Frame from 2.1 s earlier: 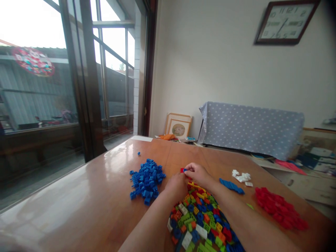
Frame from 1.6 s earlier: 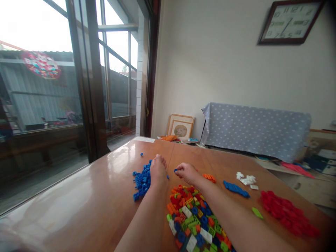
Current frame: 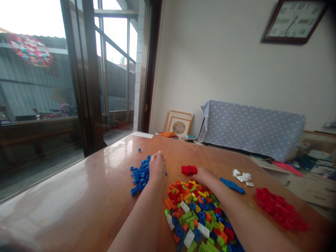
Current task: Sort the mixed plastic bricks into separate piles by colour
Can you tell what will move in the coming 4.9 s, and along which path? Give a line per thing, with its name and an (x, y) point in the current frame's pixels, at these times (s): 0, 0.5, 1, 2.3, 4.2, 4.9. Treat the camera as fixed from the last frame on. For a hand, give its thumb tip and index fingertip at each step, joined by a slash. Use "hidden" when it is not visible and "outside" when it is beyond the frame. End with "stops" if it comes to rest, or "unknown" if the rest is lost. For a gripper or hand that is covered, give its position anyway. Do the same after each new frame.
left hand: (161, 152)/(163, 154) (163, 153)/(164, 154) (164, 153)/(165, 155) (166, 153)/(167, 155) (169, 152)/(168, 157) (185, 164)/(185, 167)

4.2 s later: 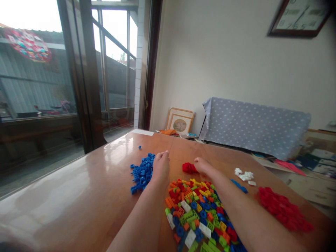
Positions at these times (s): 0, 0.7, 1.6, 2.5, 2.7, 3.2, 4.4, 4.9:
red brick: hidden hidden hidden hidden (216, 185) (213, 182) (219, 178) (219, 178)
left hand: (170, 150)/(169, 155) (186, 162)/(186, 166) (196, 185)/(200, 186) (197, 190)/(200, 191) (198, 190)/(201, 193) (216, 180)/(208, 175) (215, 191)/(219, 173) (216, 191)/(220, 172)
right hand: (193, 168)/(195, 167) (216, 183)/(210, 179) (223, 196)/(218, 197) (217, 192)/(213, 190) (220, 187)/(217, 186) (219, 187)/(217, 187) (226, 178)/(221, 184) (225, 179)/(222, 183)

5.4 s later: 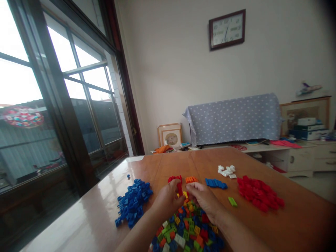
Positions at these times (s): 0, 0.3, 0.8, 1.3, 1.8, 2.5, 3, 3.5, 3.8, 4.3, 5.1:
red brick: (179, 187) (163, 180) (165, 180) (163, 187) (167, 180) (163, 187) (165, 183) (167, 180) (162, 188) (165, 182) (166, 181)
left hand: (181, 197)/(182, 183) (165, 187)/(165, 180) (164, 190)/(166, 182) (165, 181)/(163, 179) (165, 184)/(167, 179) (164, 183)/(162, 182) (168, 181)/(166, 179) (166, 183)/(167, 179) (160, 186)/(162, 183) (163, 190)/(165, 181) (166, 188)/(166, 179)
right hand: (187, 185)/(187, 191) (192, 181)/(191, 188) stops

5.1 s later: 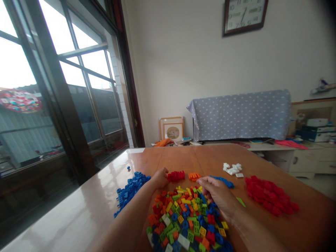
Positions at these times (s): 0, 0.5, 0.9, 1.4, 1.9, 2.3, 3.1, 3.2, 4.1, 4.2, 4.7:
orange brick: hidden hidden hidden hidden hidden hidden hidden hidden (200, 192) (202, 185) (204, 175)
left hand: (168, 183)/(168, 173) (168, 181)/(168, 172) (159, 180)/(161, 173) (170, 199)/(172, 190) (182, 221)/(183, 197) (180, 203)/(181, 197) (176, 194)/(180, 187) (176, 194)/(179, 187) (176, 192)/(177, 182) (176, 192)/(177, 182) (176, 190)/(177, 185)
right hand: (200, 180)/(199, 187) (201, 179)/(201, 186) (206, 177)/(206, 183) (199, 187)/(196, 188) (191, 207)/(189, 200) (200, 197)/(198, 196) (215, 185)/(214, 187) unknown

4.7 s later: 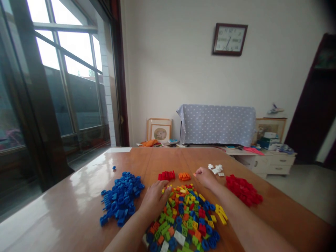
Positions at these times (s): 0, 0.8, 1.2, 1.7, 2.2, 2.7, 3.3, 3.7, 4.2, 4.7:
orange brick: hidden hidden hidden hidden hidden hidden (185, 191) (192, 177) stops
left hand: (171, 188)/(171, 185) (166, 183)/(168, 185) (162, 182)/(163, 188) (176, 208)/(172, 191) (167, 198)/(169, 198) (170, 198)/(175, 197) (168, 198)/(171, 198) (170, 202)/(171, 200) (169, 201)/(170, 201) (168, 196)/(170, 196)
right hand: (197, 175)/(197, 177) (194, 174)/(192, 173) (193, 175)/(190, 175) (184, 192)/(180, 192) (189, 196)/(190, 198) (189, 197)/(188, 198) (187, 191)/(190, 196) (194, 177)/(196, 182) (193, 174)/(196, 179) (190, 172)/(191, 178)

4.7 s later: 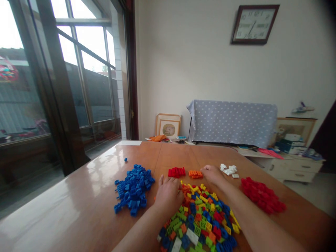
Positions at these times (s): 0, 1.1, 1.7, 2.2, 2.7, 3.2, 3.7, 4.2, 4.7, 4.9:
left hand: (180, 191)/(181, 192) (180, 186)/(181, 184) (176, 184)/(178, 183) (174, 190)/(176, 186) (180, 199)/(184, 197) (179, 191)/(184, 188) (179, 186)/(179, 187) (184, 188)/(182, 194) (191, 186)/(187, 194) (190, 187)/(187, 190)
right hand: (202, 170)/(203, 176) (202, 173)/(204, 176) (200, 170)/(201, 175) (190, 185)/(190, 186) (193, 187)/(193, 189) (201, 180)/(198, 181) (224, 191)/(220, 189) (210, 202)/(206, 203) (213, 199)/(212, 204) (220, 198)/(218, 206)

